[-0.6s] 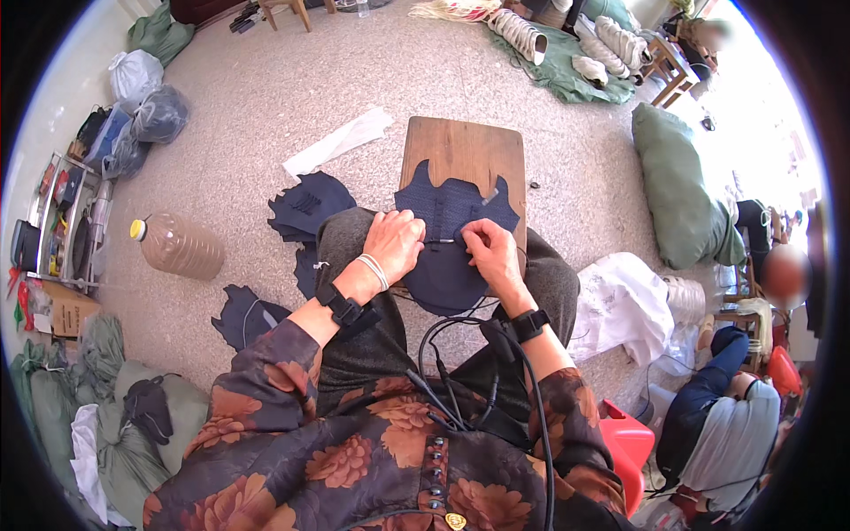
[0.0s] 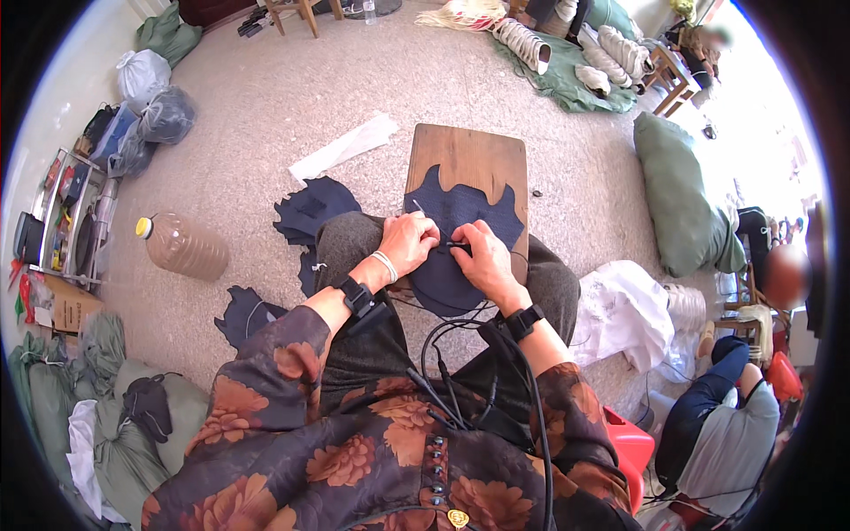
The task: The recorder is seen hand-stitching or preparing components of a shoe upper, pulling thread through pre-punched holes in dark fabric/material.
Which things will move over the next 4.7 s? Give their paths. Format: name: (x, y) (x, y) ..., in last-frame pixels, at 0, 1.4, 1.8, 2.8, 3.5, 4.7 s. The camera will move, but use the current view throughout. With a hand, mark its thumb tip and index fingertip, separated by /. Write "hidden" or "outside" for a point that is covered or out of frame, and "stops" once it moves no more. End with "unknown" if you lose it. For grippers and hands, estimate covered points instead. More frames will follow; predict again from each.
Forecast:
navy fabric shoe upper: (454, 242) (452, 238) (459, 239) (465, 236) (455, 237) (475, 229)
black lace cord: (452, 243) (446, 242) (469, 225) (473, 215) (466, 218) (490, 219)
left hand: (432, 241)/(430, 239) (432, 250)/(430, 240) (443, 242)/(440, 233) (458, 228)/(451, 229) (446, 233)/(441, 228) (452, 255)/(449, 223)
right hand: (455, 248)/(459, 237) (464, 234)/(471, 231) (483, 222)/(489, 231) (489, 223)/(483, 218) (464, 223)/(462, 232) (496, 214)/(491, 222)

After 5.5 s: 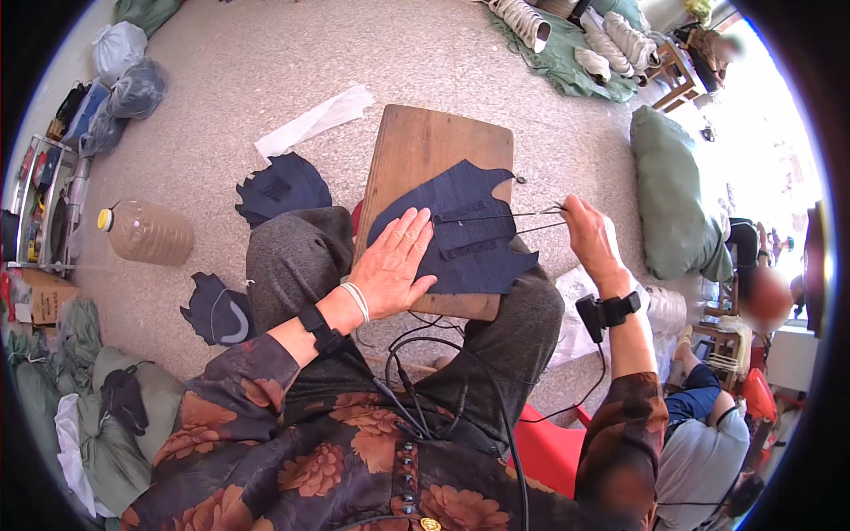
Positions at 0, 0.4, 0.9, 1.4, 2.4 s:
navy fabric shoe upper: (454, 236) (456, 236) (448, 238) (439, 250) (439, 256)
black lace cord: (521, 220) (541, 223) (517, 221) (502, 211) (481, 219)
left hand: (432, 279)/(432, 223) (433, 277)/(435, 223) (430, 291)/(424, 239) (412, 263)/(406, 245) (429, 232)/(432, 219)
right hand: (565, 212)/(570, 211) (603, 216)/(609, 217) (556, 194)/(555, 203) (547, 189)/(533, 191) (534, 188)/(513, 190)

